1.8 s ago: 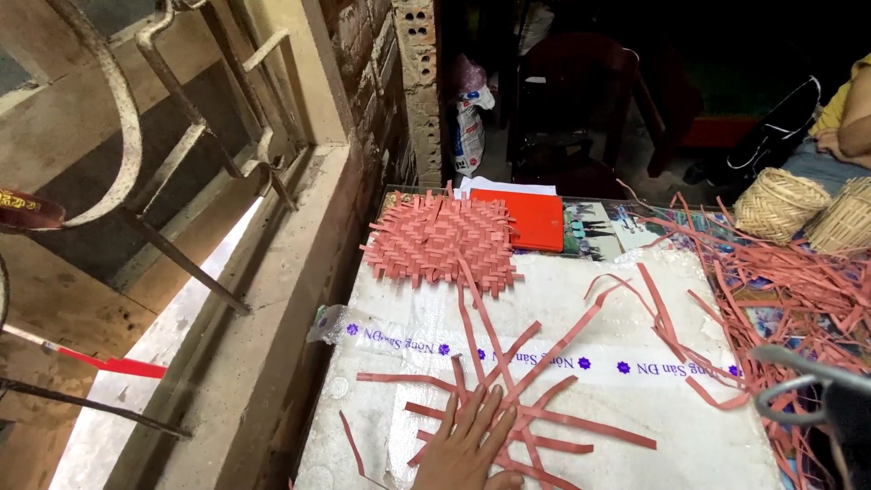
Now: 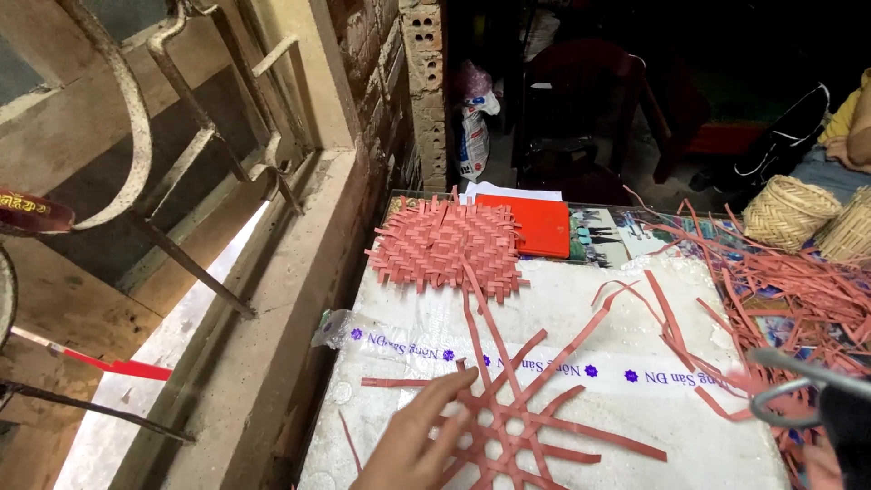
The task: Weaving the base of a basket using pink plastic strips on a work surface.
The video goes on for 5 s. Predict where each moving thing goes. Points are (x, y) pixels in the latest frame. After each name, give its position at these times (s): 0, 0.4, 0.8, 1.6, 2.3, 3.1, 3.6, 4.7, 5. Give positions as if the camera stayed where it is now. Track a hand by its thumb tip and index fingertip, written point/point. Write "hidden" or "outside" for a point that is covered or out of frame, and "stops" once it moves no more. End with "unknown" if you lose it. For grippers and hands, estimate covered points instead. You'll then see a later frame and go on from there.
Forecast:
short pink plastic strip: hidden (609, 370) (591, 368) (537, 364) (529, 367) (524, 366) (510, 367) (524, 379) (523, 379)
left hand: (465, 411)/(479, 376) (487, 392)/(497, 387) (473, 396)/(477, 382) (468, 393)/(469, 363) (465, 389)/(467, 356) (463, 385)/(465, 361) (454, 367)/(460, 378) (447, 364)/(451, 378) (444, 366)/(449, 372)
right hand: (870, 442)/(866, 414) (664, 391)/(659, 374) (644, 381)/(636, 374) (594, 357)/(587, 364) (500, 362)/(516, 348) (472, 356)/(480, 358) (501, 350)/(501, 315) (582, 381)/(583, 389) (577, 378)/(577, 382)

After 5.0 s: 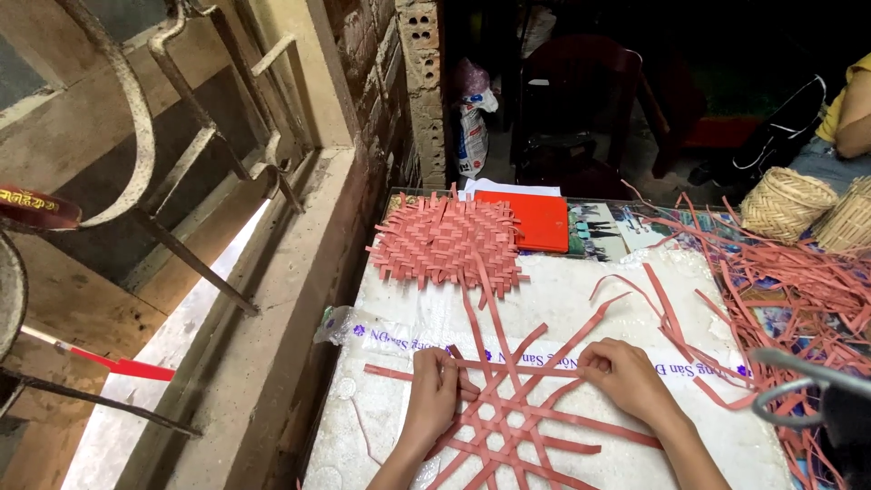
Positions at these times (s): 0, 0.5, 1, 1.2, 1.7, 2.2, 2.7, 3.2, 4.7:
short pink plastic strip: (525, 370) (524, 371) (524, 372) (524, 373) (527, 377) (527, 380) (526, 383) (523, 383) (510, 385)
left hand: (447, 359)/(452, 365) (447, 358)/(451, 366) (450, 366)/(451, 352) (448, 374)/(444, 342) (494, 392)/(499, 372) (493, 395)/(505, 367) (492, 399)/(509, 370) (501, 399)/(505, 371) (515, 447)/(491, 378)
right hand: (579, 369)/(579, 373) (584, 380)/(577, 381) (583, 373)/(577, 366) (582, 375)/(579, 368) (584, 385)/(580, 386) (590, 385)/(594, 375) (576, 394)/(598, 388) (529, 435)/(539, 388) (529, 431)/(521, 393)

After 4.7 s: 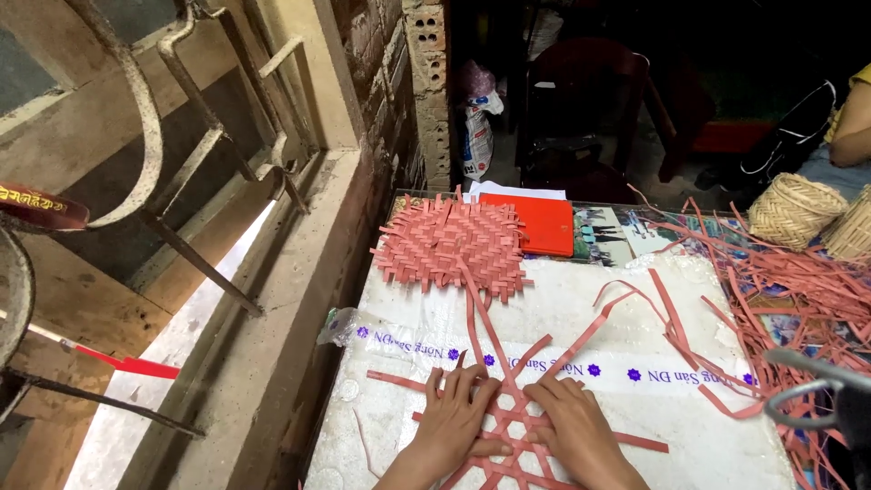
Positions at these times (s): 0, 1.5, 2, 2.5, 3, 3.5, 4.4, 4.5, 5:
left hand: (517, 452)/(494, 383) (478, 477)/(500, 389) (476, 470)/(496, 394) (477, 468)/(495, 393) (481, 474)/(497, 388) (478, 480)/(501, 387) (480, 375)/(490, 379) (487, 364)/(493, 340) (484, 340)/(491, 321)
right hand: (531, 436)/(524, 398) (511, 476)/(530, 399) (506, 473)/(530, 399) (500, 472)/(529, 398) (504, 473)/(530, 397) (509, 484)/(528, 397) (524, 395)/(511, 366) (524, 395)/(511, 365) (525, 398)/(508, 375)

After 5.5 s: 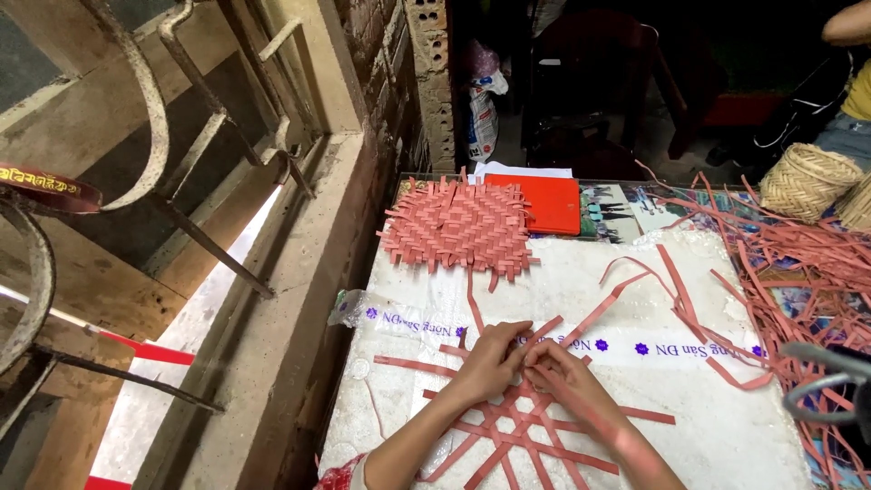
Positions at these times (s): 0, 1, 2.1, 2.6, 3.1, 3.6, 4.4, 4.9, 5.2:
left hand: (526, 346)/(530, 325) (513, 380)/(512, 388) (476, 384)/(522, 325) (509, 441)/(507, 359) (510, 445)/(505, 354) (510, 450)/(500, 359) (507, 448)/(499, 355) (460, 353)/(479, 342) (494, 441)/(508, 362)
right hand: (528, 361)/(527, 369) (528, 362)/(523, 358) (536, 412)/(531, 374) (536, 411)/(542, 366) stops

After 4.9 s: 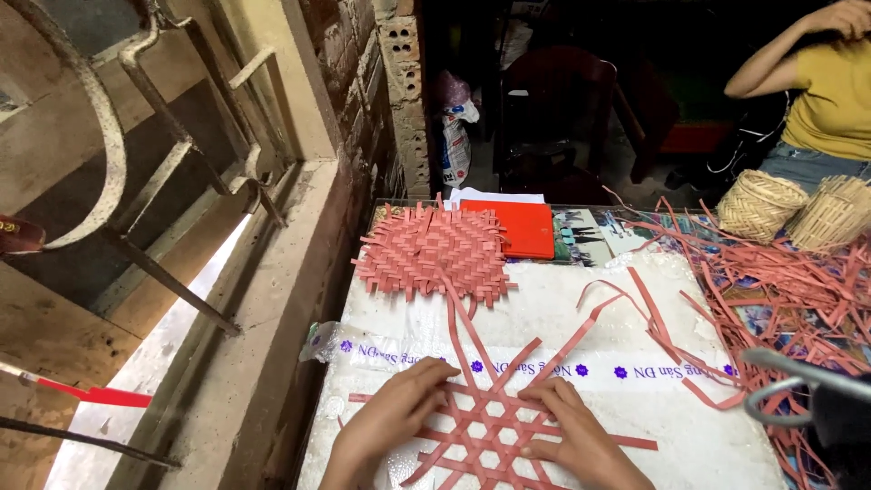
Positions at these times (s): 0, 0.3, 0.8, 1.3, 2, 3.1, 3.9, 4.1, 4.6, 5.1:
left hand: (440, 392)/(459, 378) (478, 486)/(489, 397) (482, 486)/(490, 393) outside/(489, 399) (484, 464)/(489, 403) outside/(487, 405) outside/(488, 404) (482, 449)/(485, 401) (479, 433)/(480, 407) (478, 425)/(481, 400)
right hand: (514, 443)/(515, 401) (514, 446)/(509, 397) (514, 449)/(508, 400) (512, 448)/(506, 403) (510, 463)/(506, 410) outside/(505, 408) outside/(504, 409) outside/(503, 410) (525, 456)/(516, 411) (750, 364)/(748, 348)

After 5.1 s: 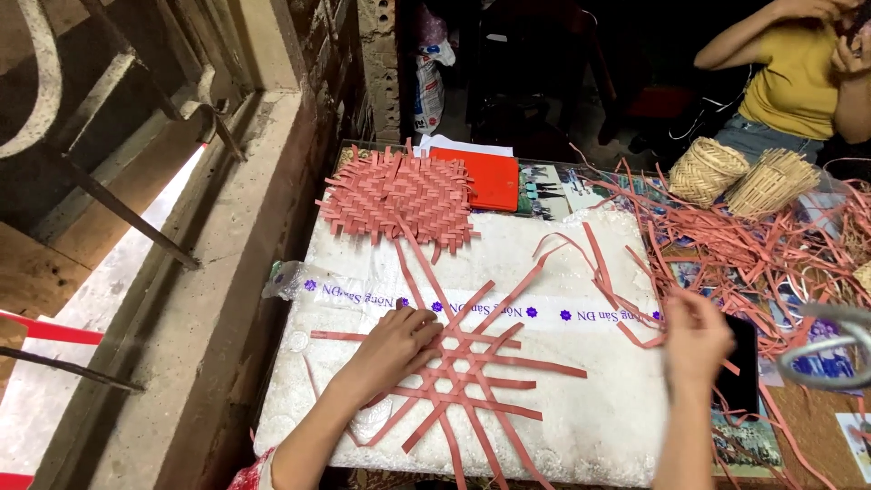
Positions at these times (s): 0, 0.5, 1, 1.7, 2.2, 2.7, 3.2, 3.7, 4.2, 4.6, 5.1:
long pink plastic strip: hidden hidden (707, 269) (679, 263) (660, 253) (804, 222) (510, 238) (395, 282) (417, 286) (425, 290) (412, 285)
left hand: (437, 350)/(441, 329) (439, 350)/(444, 330) (437, 350)/(443, 328) (435, 349)/(440, 328) (436, 346)/(441, 325) (431, 349)/(433, 326) (453, 354)/(459, 325) (439, 298)/(455, 316) (430, 284)/(448, 298) (421, 272)/(409, 299) (405, 268)/(420, 260)
right hand: (673, 302)/(673, 290) (696, 302)/(691, 304) (708, 309)/(708, 310) (675, 266)/(678, 268) (661, 243)/(661, 255) (787, 233)/(794, 221) (555, 341)/(559, 303) (484, 336)/(472, 330) (504, 338)/(493, 329) (531, 353)/(520, 354) (518, 366)/(509, 355)

